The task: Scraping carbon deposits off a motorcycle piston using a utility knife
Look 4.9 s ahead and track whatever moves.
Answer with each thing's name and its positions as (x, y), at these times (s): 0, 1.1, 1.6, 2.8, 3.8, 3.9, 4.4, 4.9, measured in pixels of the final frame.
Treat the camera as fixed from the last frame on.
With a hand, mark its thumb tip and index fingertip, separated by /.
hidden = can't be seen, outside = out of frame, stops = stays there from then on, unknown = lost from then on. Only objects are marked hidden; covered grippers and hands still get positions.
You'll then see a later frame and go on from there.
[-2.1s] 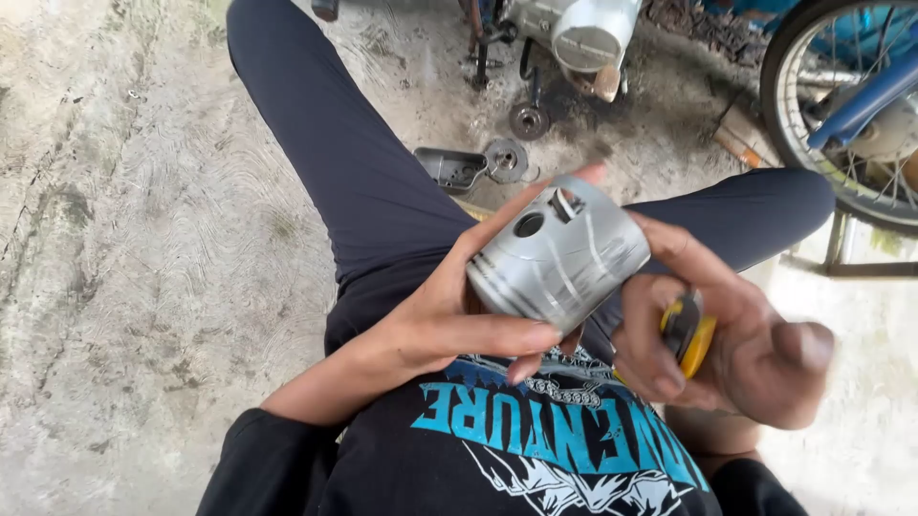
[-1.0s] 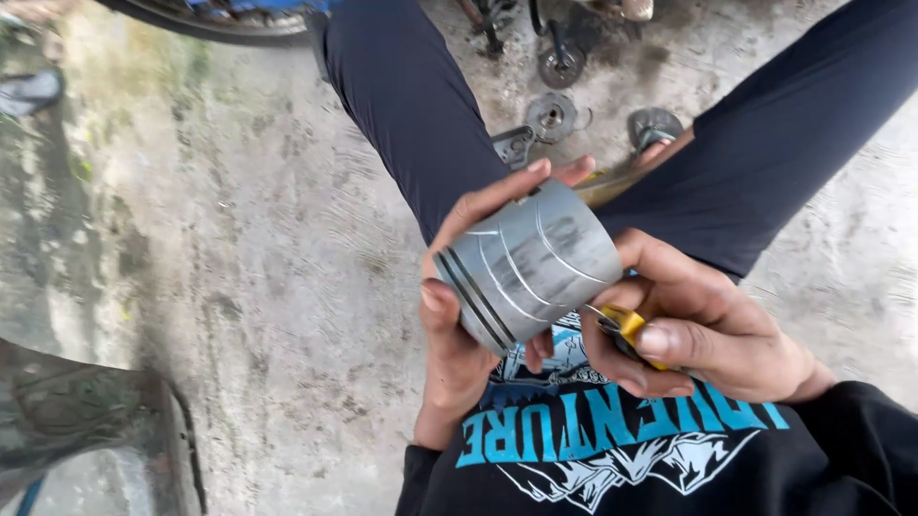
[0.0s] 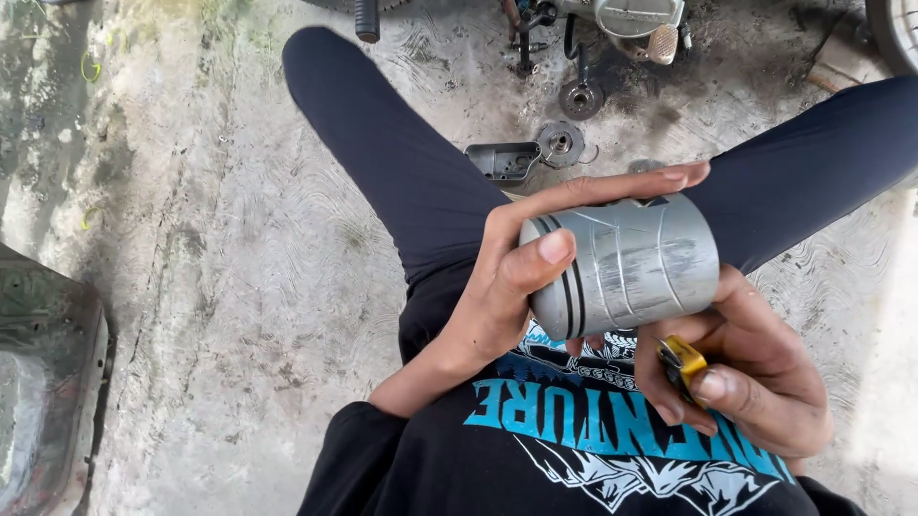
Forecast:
silver motorcycle piston: (622, 265) (617, 275) (621, 275) (585, 288) (553, 272) (552, 273) (551, 276) (537, 271)
yellow utility knife: (686, 367) (673, 368) (666, 359) (646, 356) (611, 341) (606, 341) (607, 337) (597, 333)
left hand: (567, 255)/(676, 190) (566, 266)/(658, 204) (576, 268)/(662, 201) (551, 262)/(626, 221) (540, 269)/(592, 208) (536, 263)/(588, 213) (539, 264)/(580, 210) (521, 246)/(569, 208)
right hand: (700, 367)/(656, 300) (692, 378)/(660, 325) (686, 367)/(653, 305) (644, 375)/(624, 323) (618, 351)/(579, 277) (612, 357)/(575, 298) (610, 348)/(582, 256) (598, 347)/(563, 283)

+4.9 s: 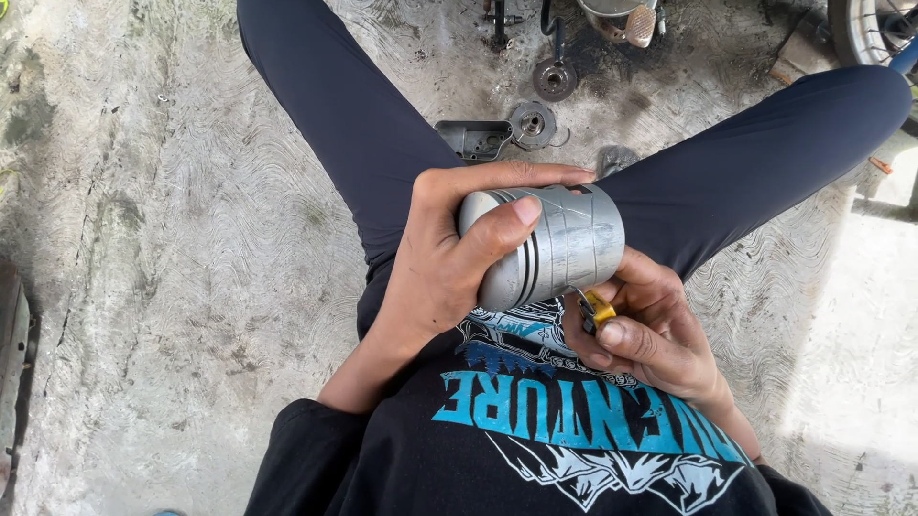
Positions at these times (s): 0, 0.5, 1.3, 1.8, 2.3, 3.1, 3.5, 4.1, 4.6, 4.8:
silver motorcycle piston: (544, 245) (542, 240) (567, 225) (518, 223) (517, 230) (531, 242) (568, 249) (583, 247) (577, 248) (572, 246)
yellow utility knife: (595, 312) (606, 317) (643, 308) (669, 303) (783, 238) (868, 312) (858, 338) (812, 363) (807, 386) (803, 381)
left hand: (530, 217)/(578, 178) (509, 194)/(577, 179) (569, 230)/(579, 144) (525, 261)/(557, 131) (513, 254)/(559, 135) (515, 305)/(561, 149) (592, 299)/(594, 176) (636, 340)/(608, 186) (638, 338)/(601, 185) (635, 332)/(595, 186)
right hand: (597, 327)/(561, 260) (616, 327)/(563, 248) (650, 299)/(653, 168) (750, 245)/(739, 179) (816, 189)/(911, 101) outside/(819, 257) (788, 281)/(843, 252) (693, 330)/(773, 319) (686, 343)/(769, 338) (685, 331)/(763, 331)

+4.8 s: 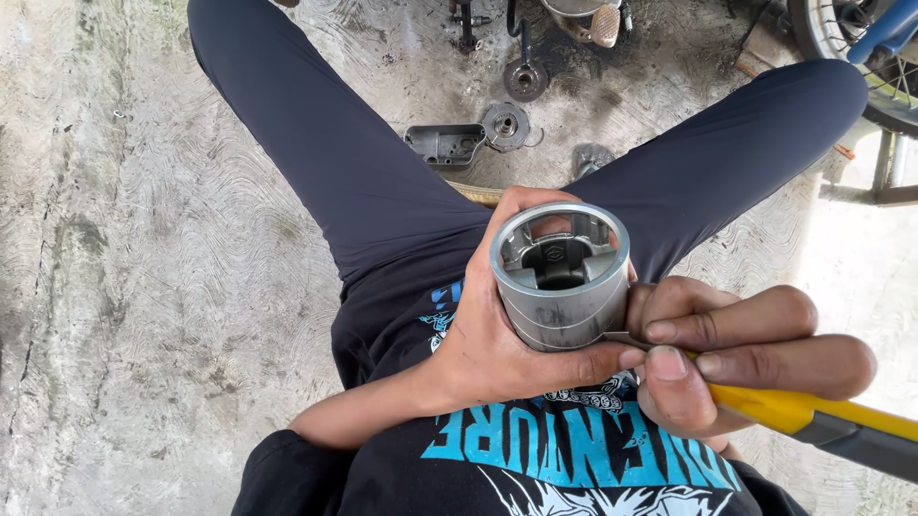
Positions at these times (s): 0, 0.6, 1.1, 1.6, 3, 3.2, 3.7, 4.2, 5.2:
silver motorcycle piston: (561, 275) (560, 275) (552, 280) (546, 274) (535, 278) (541, 276) (526, 280) (534, 276) (534, 275)
yellow utility knife: (796, 414) (798, 399) (793, 434) (787, 399) (777, 393) (778, 392) (773, 423) (776, 397) (769, 408)
left hand: (628, 364)/(583, 212) (631, 362)/(576, 206) (628, 369)/(575, 218) (623, 361)/(562, 208) (610, 361)/(549, 209) (609, 362)/(549, 209) (602, 359)/(551, 224) (605, 364)/(549, 205) (594, 360)/(554, 207)
right hand: (677, 361)/(754, 360) (682, 354)/(750, 352) (680, 369)/(747, 376) (667, 355)/(727, 354) (640, 357)/(696, 354) (643, 356)/(699, 353) (642, 354)/(710, 359) (638, 357)/(692, 354) (629, 357)/(682, 359)

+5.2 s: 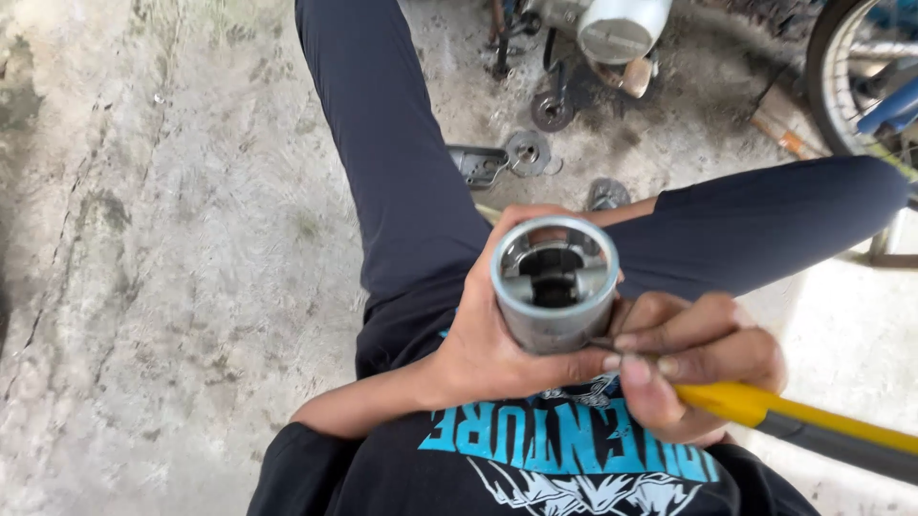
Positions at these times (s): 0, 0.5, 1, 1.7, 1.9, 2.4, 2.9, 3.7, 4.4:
silver motorcycle piston: (555, 284) (567, 266) (571, 274) (572, 277) (574, 278) (569, 269) (575, 277) (569, 276) (578, 273)
yellow utility knife: (769, 413) (766, 420) (760, 437) (794, 432) (792, 436) (787, 409) (789, 424) (767, 445) (776, 428)
left hand: (609, 365)/(576, 222) (605, 357)/(598, 206) (612, 362)/(600, 214) (624, 373)/(606, 217) (629, 367)/(606, 222) (623, 354)/(589, 212) (626, 369)/(597, 222) (621, 360)/(597, 230) (623, 361)/(595, 217)
right hand: (639, 366)/(689, 367) (638, 356)/(690, 362) (641, 358)/(695, 365) (680, 373)/(742, 369) (686, 376)/(745, 373) (666, 349)/(723, 349) (677, 375)/(732, 371) (673, 365)/(732, 375) (667, 364)/(725, 365)

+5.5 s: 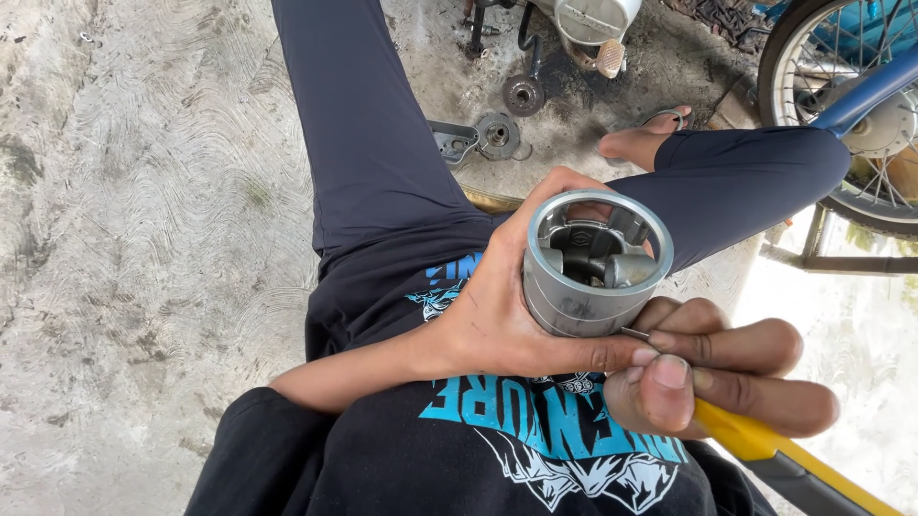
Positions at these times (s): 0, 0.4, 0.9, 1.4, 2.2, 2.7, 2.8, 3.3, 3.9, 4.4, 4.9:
yellow utility knife: (767, 449) (790, 421) (791, 417) (789, 413) (772, 435) (778, 439) (775, 445) (778, 443) (778, 439) (758, 457) (773, 442)
right hand: (684, 361)/(739, 386) (700, 346)/(752, 362) (706, 339)/(752, 358) (689, 345)/(739, 357) (695, 342)/(744, 370) (697, 370)/(747, 378) (696, 378)/(753, 382) (707, 358)/(760, 379) (679, 369)/(744, 377) (689, 384)/(738, 404) (667, 373)/(731, 382)

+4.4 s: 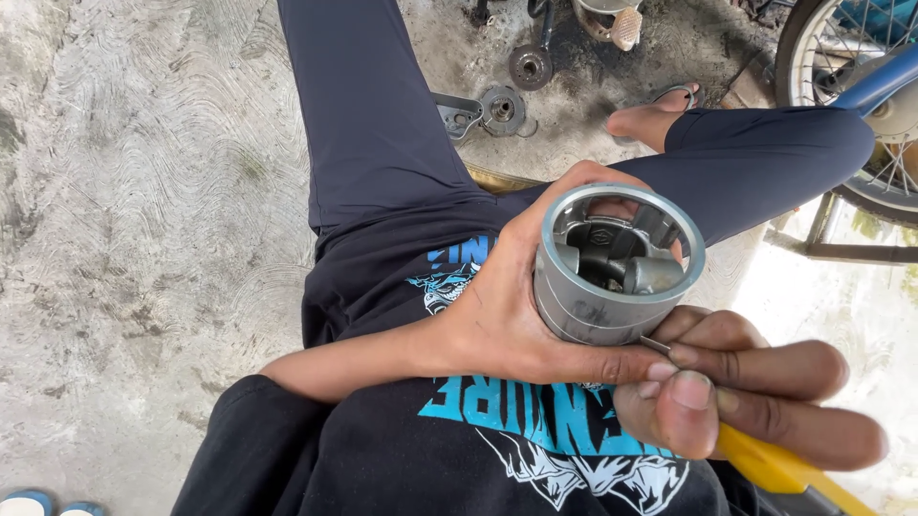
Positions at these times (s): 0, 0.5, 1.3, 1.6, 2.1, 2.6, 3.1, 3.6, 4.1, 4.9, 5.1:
silver motorcycle piston: (617, 265) (616, 260) (623, 264) (630, 276) (616, 295) (618, 288) (609, 281) (616, 280) (607, 286) (588, 281) (587, 280)
yellow utility knife: (782, 470) (798, 454) (824, 440) (841, 447) (815, 468) (806, 472) (811, 463) (809, 478) (822, 468) (812, 453) (812, 456)
left hand: (650, 374)/(659, 216) (648, 371)/(642, 195) (656, 373)/(667, 218) (651, 369)/(685, 246) (629, 308)/(672, 249) (646, 319)/(663, 221) (648, 347)/(643, 216) (661, 389)/(632, 192) (664, 391)/(625, 206) (659, 379)/(613, 214) (652, 375)/(609, 214)
right hand: (709, 391)/(761, 412) (685, 377)/(753, 388) (757, 368)/(799, 379) (796, 438)/(808, 425) (757, 461)/(792, 443) (730, 433)/(771, 421) (704, 397)/(760, 400) (669, 440)/(747, 425) (668, 414)/(780, 401) (719, 388)/(775, 410) (713, 395)/(793, 410)

